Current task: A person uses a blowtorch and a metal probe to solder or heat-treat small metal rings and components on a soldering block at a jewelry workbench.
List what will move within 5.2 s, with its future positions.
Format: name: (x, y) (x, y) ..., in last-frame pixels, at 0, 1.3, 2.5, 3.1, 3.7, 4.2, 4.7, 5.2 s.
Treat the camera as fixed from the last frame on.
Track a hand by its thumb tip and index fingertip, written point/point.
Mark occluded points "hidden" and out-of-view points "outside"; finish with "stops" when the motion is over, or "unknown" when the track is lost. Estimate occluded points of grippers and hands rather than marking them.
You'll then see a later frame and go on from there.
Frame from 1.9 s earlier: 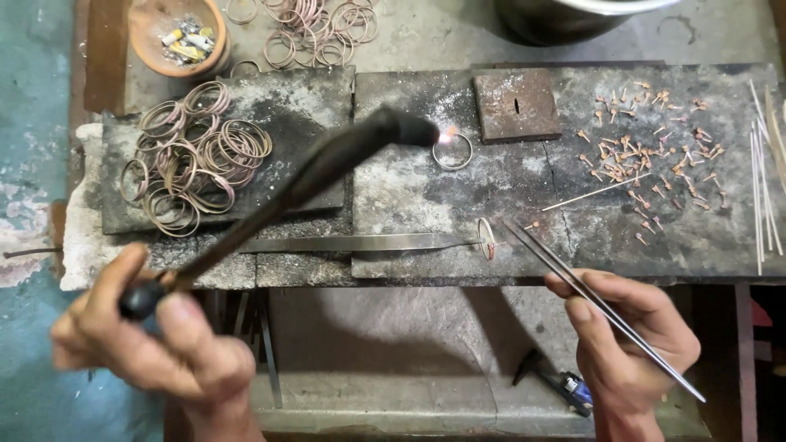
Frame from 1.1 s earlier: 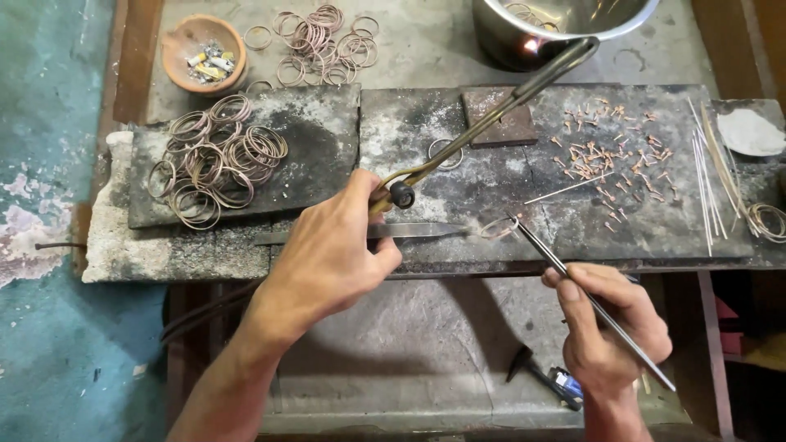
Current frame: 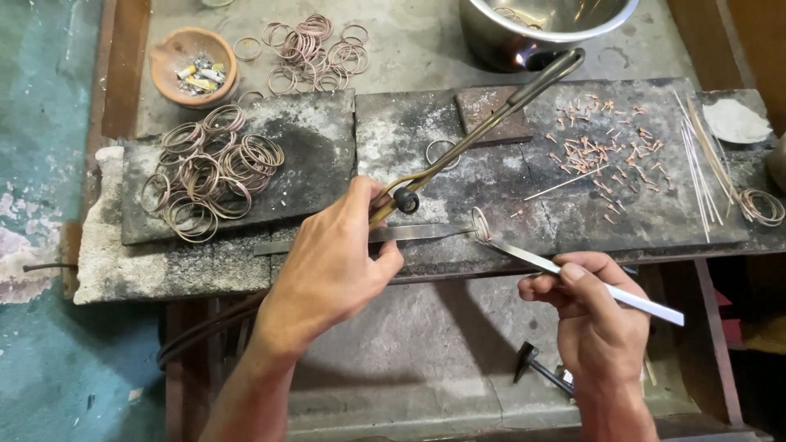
gas blowtorch: (469, 140) (475, 143) (288, 224) (314, 245) (352, 282) stops
steel tweezers: (583, 282) (594, 275) (582, 277) (617, 291) (593, 280) stops
thin solder wire: (566, 183) (566, 183) (518, 204) (582, 197) stops
left hand: (393, 240)/(387, 214) (408, 244)/(389, 212) (203, 301)/(174, 274) (209, 309)/(187, 285) (239, 341)/(204, 287) (238, 341)/(203, 288) (236, 344)/(202, 286) (244, 337)/(205, 284)
right hand: (568, 270)/(559, 263) (578, 261)/(568, 257) (568, 263)/(557, 255) (586, 266)/(590, 251) (577, 282)/(589, 266) (577, 287)/(589, 270) stops

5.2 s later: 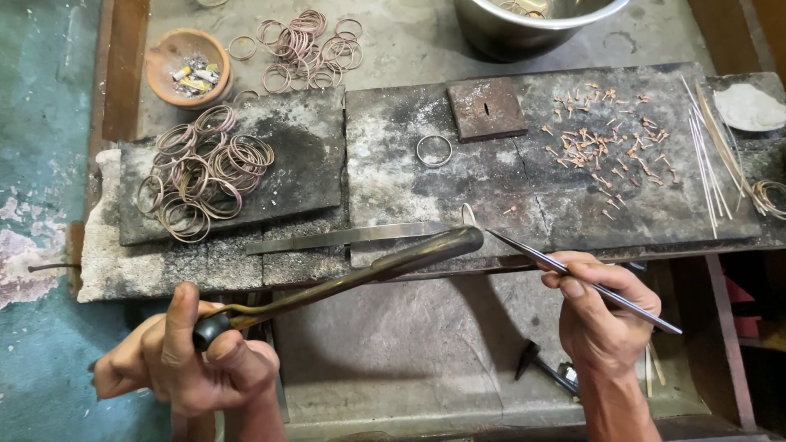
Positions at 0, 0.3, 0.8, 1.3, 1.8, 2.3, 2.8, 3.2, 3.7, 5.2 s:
gas blowtorch: (338, 285) (337, 285) (339, 285) (295, 245) (358, 136) (460, 134) (459, 136) (458, 132) (280, 155) (264, 218)
steel tweezers: (585, 281) (584, 281) (581, 280) (641, 274) (579, 273) (579, 259) (583, 259) (619, 277) (605, 284) (590, 295)
left hand: (222, 342)/(186, 289) (221, 342)/(187, 289) (221, 342)/(189, 289) (207, 329)/(152, 284) (339, 251)/(294, 221) (394, 249)/(372, 216) (394, 248)/(374, 216) (398, 248)/(368, 213) (256, 267)/(204, 248) (182, 300)/(155, 270)
right hand: (567, 291)/(578, 272) (567, 290)/(578, 274) (564, 289)/(573, 273) (617, 251)/(623, 248) (558, 259)/(549, 254) (548, 245)/(545, 244) (556, 242)/(552, 246) (585, 255)/(580, 245) (572, 263)/(583, 254) (550, 278)/(558, 270)

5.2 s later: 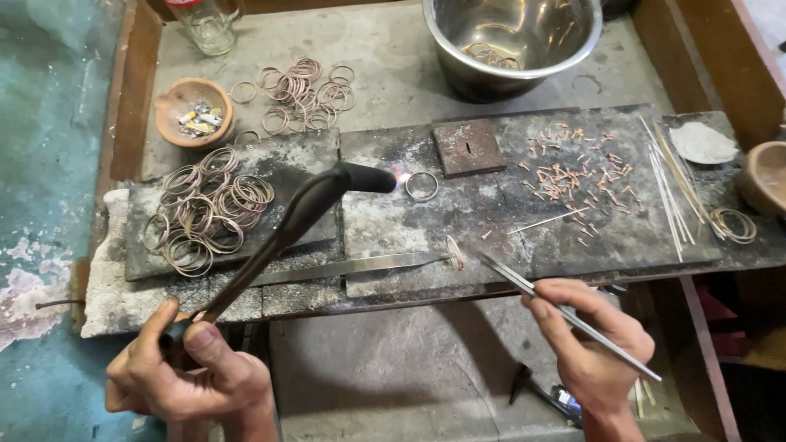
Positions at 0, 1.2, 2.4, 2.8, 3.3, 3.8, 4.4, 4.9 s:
gas blowtorch: (268, 252) (266, 257) (267, 260) (273, 266) (275, 266) (289, 270) (302, 264) (313, 275)
steel tweezers: (570, 317) (572, 321) (571, 308) (558, 297) (559, 301) (556, 305) (550, 314) (574, 308)
tiny copper pin: (486, 235) (486, 241) (472, 257) (465, 256) (467, 257) hidden hidden (474, 257)
left hand: (192, 331)/(165, 303) (185, 329)/(163, 306) (185, 334)/(162, 309) (186, 337)/(163, 312) (185, 337)/(165, 312) (195, 335)/(175, 311) (210, 324)/(192, 301) (201, 331)/(179, 296)
right hand: (533, 301)/(540, 294) (546, 304)/(559, 290) (549, 294)/(550, 281) (543, 285)/(536, 276) (540, 291)/(537, 280) (535, 299)/(536, 288) (535, 307)/(535, 296) (560, 307)/(565, 287)

